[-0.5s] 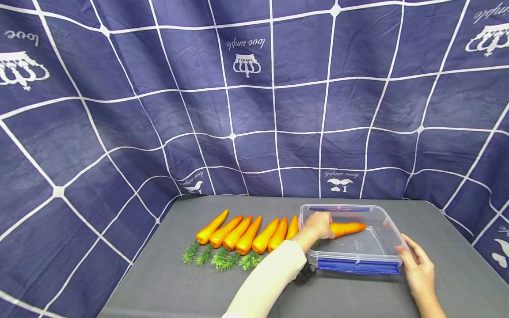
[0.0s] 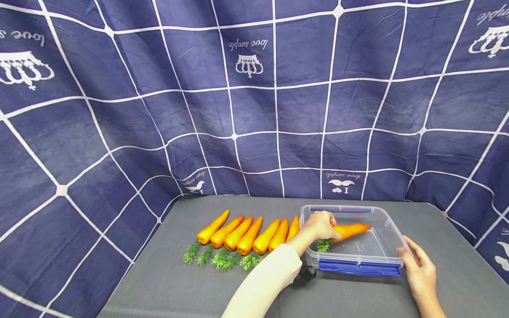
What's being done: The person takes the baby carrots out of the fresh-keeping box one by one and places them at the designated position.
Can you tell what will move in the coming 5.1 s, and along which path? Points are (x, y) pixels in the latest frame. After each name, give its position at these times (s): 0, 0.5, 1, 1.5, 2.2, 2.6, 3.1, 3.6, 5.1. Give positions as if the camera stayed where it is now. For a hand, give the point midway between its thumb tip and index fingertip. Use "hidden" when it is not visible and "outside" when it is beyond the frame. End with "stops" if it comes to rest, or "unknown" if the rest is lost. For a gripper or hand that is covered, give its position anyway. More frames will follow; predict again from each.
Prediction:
orange carrot with green leaves: (346, 231) (343, 217) (332, 208) (315, 204) (291, 208) (278, 210) (263, 215) (243, 218) (199, 223)
left hand: (338, 236) (335, 224) (323, 216) (306, 213) (282, 216) (270, 218) (252, 224) (233, 227) (185, 233)

